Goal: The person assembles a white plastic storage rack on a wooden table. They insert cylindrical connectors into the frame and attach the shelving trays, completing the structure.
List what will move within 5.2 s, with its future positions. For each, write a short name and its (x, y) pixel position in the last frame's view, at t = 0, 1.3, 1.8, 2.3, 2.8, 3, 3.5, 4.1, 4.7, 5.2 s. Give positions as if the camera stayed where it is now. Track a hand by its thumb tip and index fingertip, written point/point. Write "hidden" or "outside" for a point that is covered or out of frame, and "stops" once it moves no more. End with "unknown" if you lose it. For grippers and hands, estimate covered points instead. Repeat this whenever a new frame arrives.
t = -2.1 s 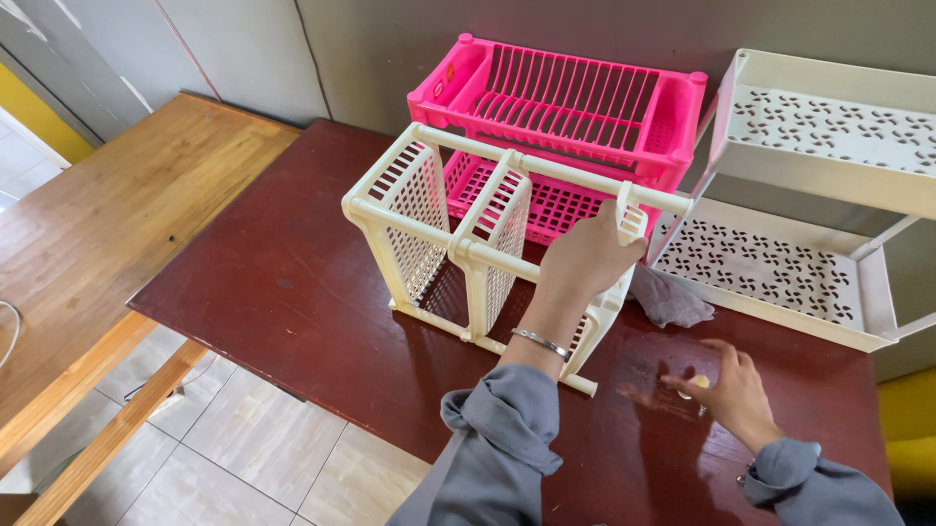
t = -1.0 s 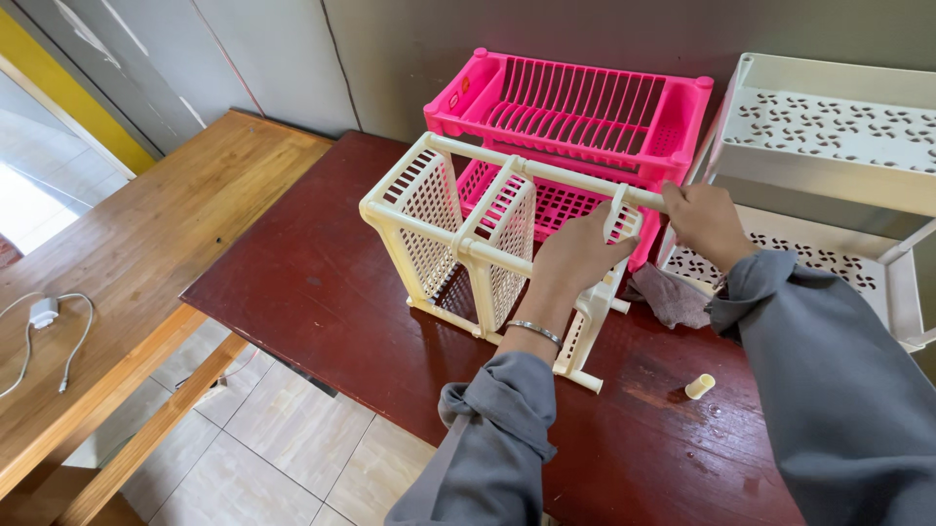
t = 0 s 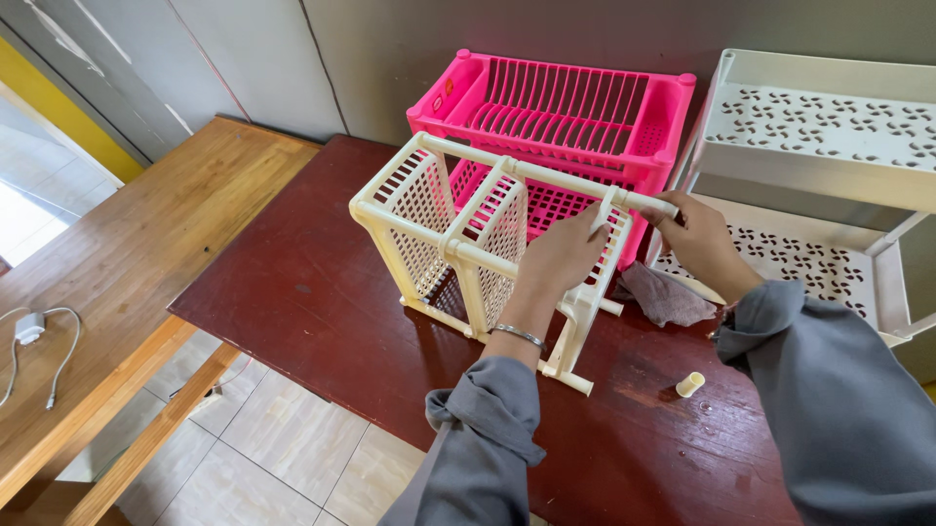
cream three-tier basket rack: (487, 257) (490, 256) (488, 256) (494, 255) (494, 256) (490, 256) (488, 249) (454, 259) (442, 289) (443, 312)
short cream plastic tube: (654, 206) (661, 210) (711, 264) (711, 345) (712, 357) stops
short cream plastic tube: (578, 384) (578, 384) (578, 384) (578, 384) (578, 384) (578, 384) (605, 393) (570, 391) (564, 359) (577, 380)
short cream plastic tube: (610, 307) (610, 307) (610, 307) (610, 307) (610, 307) (610, 307) (656, 295) (638, 280) (592, 269) (586, 313)
left hand: (604, 229)/(596, 201) (605, 230)/(598, 202) (606, 229)/(602, 202) (607, 230)/(595, 203) (635, 273)/(607, 227) (619, 283)/(605, 265) (572, 254)/(561, 239) (476, 303)/(473, 263) (391, 357)/(304, 337) (513, 350)/(476, 331)
right hand: (647, 209)/(654, 204) (656, 215)/(660, 214) (699, 276)/(714, 266) (699, 354)/(710, 341) (687, 351)/(709, 350) (689, 343)/(707, 350) (698, 311)/(702, 319) (568, 376)/(558, 396) (562, 356)/(555, 366) (575, 362)/(571, 381)

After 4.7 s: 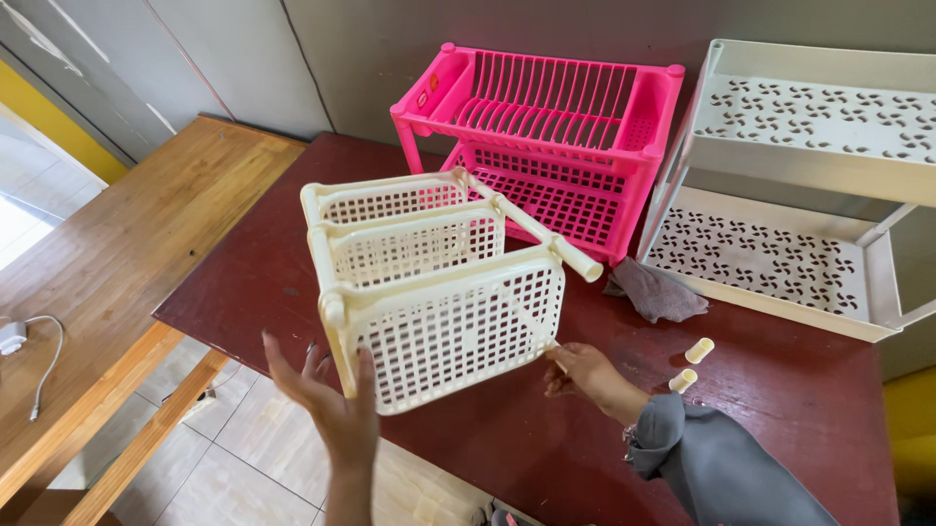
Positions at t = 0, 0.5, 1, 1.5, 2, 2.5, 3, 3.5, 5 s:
cream three-tier basket rack: (431, 285) (429, 310) (437, 312) (434, 307) (429, 309) (431, 306) (417, 304) (419, 306) (440, 308)
short cream plastic tube: (556, 352) (570, 373) (570, 374) (571, 375) (566, 371) (572, 362) (569, 357) (648, 344) (653, 346)
short cream plastic tube: (581, 263) (566, 311) (573, 322) (573, 322) (573, 322) (573, 322) (573, 322) (573, 322) (582, 306)
left hand: (375, 357)/(285, 338) (500, 347)/(463, 328) (537, 344)/(502, 360) (524, 336)/(492, 358) (514, 325)/(486, 348) (509, 306)/(482, 332) (498, 304)/(472, 330) (511, 321)/(488, 345) (565, 333)/(529, 354)
right hand: (553, 350)/(546, 361) (566, 356)/(562, 375) (563, 380)/(570, 374) (563, 383)/(573, 374) (565, 373)/(557, 388) (568, 370)/(576, 371) (573, 368)/(577, 361) (642, 351)/(652, 335) (583, 306)/(586, 339)

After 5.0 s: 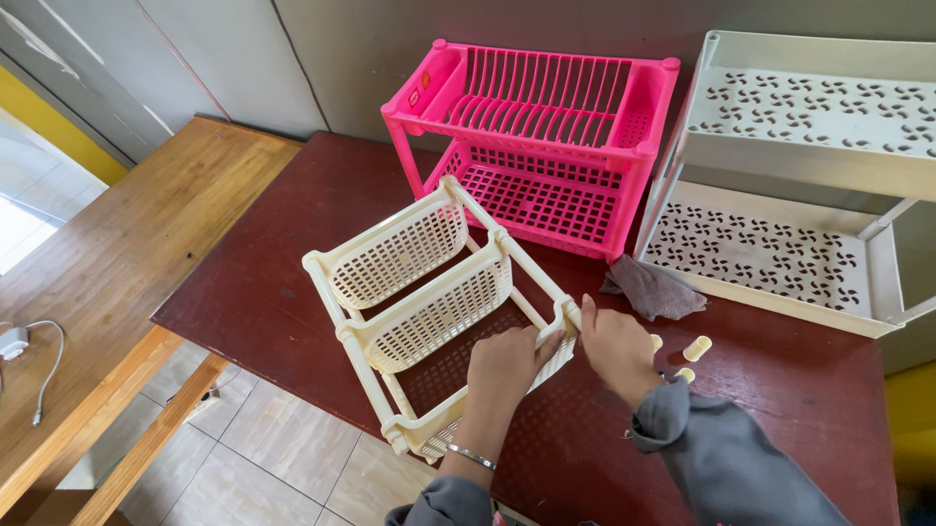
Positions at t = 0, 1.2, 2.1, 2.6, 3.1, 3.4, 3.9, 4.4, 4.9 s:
short cream plastic tube: (578, 317) (585, 332) stops
right hand: (582, 307)/(586, 340) (583, 341)/(596, 334) (581, 342)/(607, 347) (588, 334)/(587, 348) (583, 345)/(599, 327) (582, 346)/(596, 327) (590, 340)/(584, 335) (586, 345)/(597, 328) (585, 349)/(598, 324)

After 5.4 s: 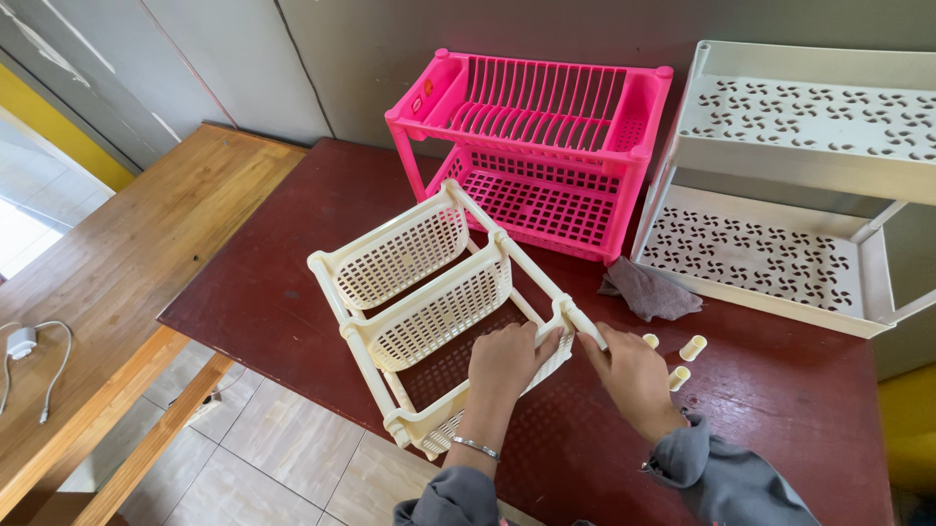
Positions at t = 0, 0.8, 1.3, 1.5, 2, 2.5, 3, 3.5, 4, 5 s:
short cream plastic tube: (679, 377) (679, 377) (679, 377) (679, 377) (679, 377) (677, 378) (686, 357) stops
short cream plastic tube: (588, 327) (614, 356) (684, 310) (679, 322) stops
right hand: (584, 341)/(596, 334) (607, 364)/(623, 350) (679, 316)/(686, 294) (678, 324)/(680, 306) (678, 343)/(679, 310) (680, 390)/(696, 364) (690, 370)/(703, 353) (690, 370)/(711, 354) (651, 359)/(664, 337) (674, 349)/(692, 325)

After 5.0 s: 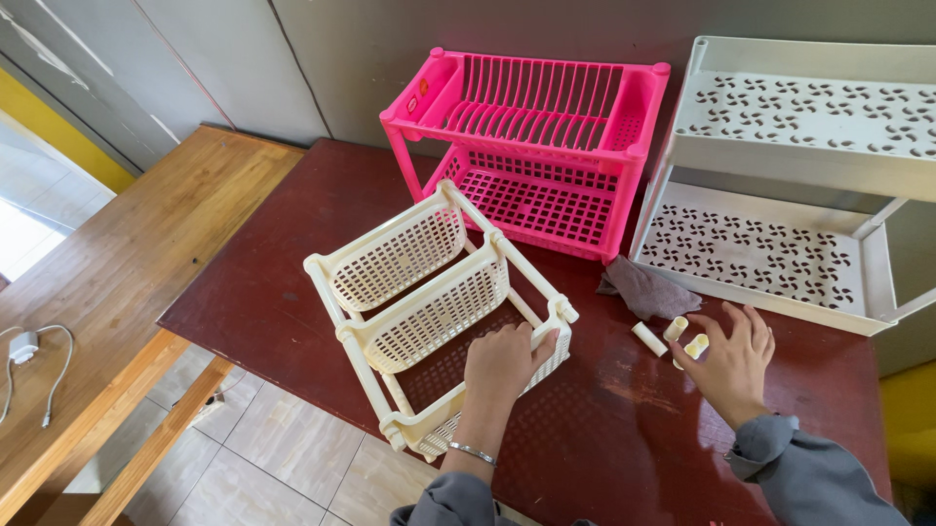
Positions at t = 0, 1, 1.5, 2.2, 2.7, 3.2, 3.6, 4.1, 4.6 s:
short cream plastic tube: (649, 339) (624, 368) (647, 351) (670, 343) (668, 358) stops
left hand: (555, 332)/(522, 350) (556, 334)/(526, 352) (555, 333)/(525, 352) (555, 333)/(523, 351) (555, 333)/(522, 352) (503, 289)/(479, 253) (484, 286)/(457, 277) stops
right hand: (674, 348)/(692, 323) (614, 380)/(620, 354) (644, 360)/(649, 327) (667, 351)/(662, 331) (660, 357)/(660, 331) (563, 296)/(571, 294) (541, 308)/(541, 309) (542, 316)/(542, 321) (543, 325)/(542, 326)

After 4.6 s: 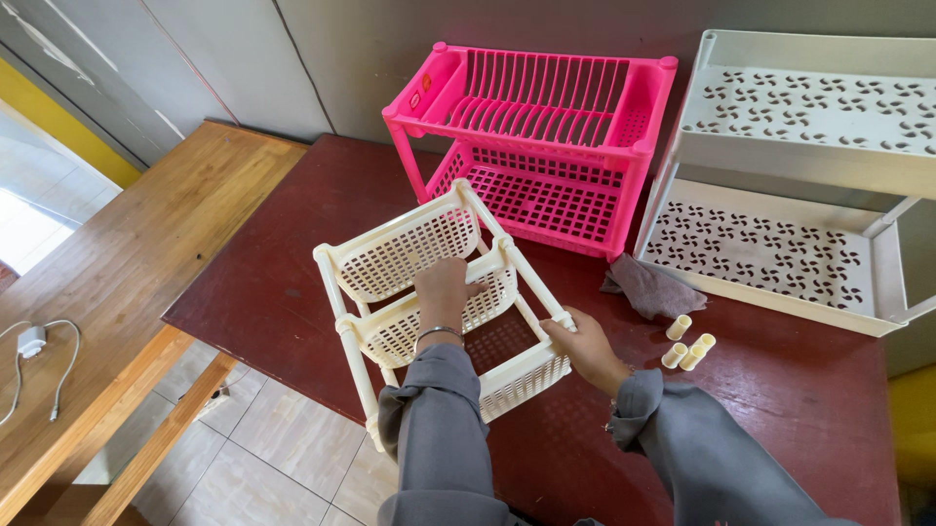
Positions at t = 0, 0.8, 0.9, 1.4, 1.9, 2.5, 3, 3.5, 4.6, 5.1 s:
cream three-tier basket rack: (442, 311) (438, 313) (442, 314) (454, 318) (456, 315) (450, 309) (457, 310) (450, 310) (440, 311) (437, 278)
left hand: (489, 292)/(460, 280) (484, 294)/(456, 280) (485, 291)/(460, 269) (444, 326)/(426, 312) (448, 317)/(427, 311) (444, 313)/(425, 303) (471, 301)/(450, 270) (450, 291)/(432, 265) (441, 302)/(420, 279) (427, 293)/(397, 288)
right hand: (545, 325)/(545, 326) (547, 325)/(546, 327) (550, 319)/(550, 322) (492, 341)/(512, 328) (463, 424)/(506, 406) (504, 426)/(522, 384) (555, 372)/(538, 348) (546, 382)/(548, 375) (589, 319)/(595, 287) (597, 273)/(566, 284)

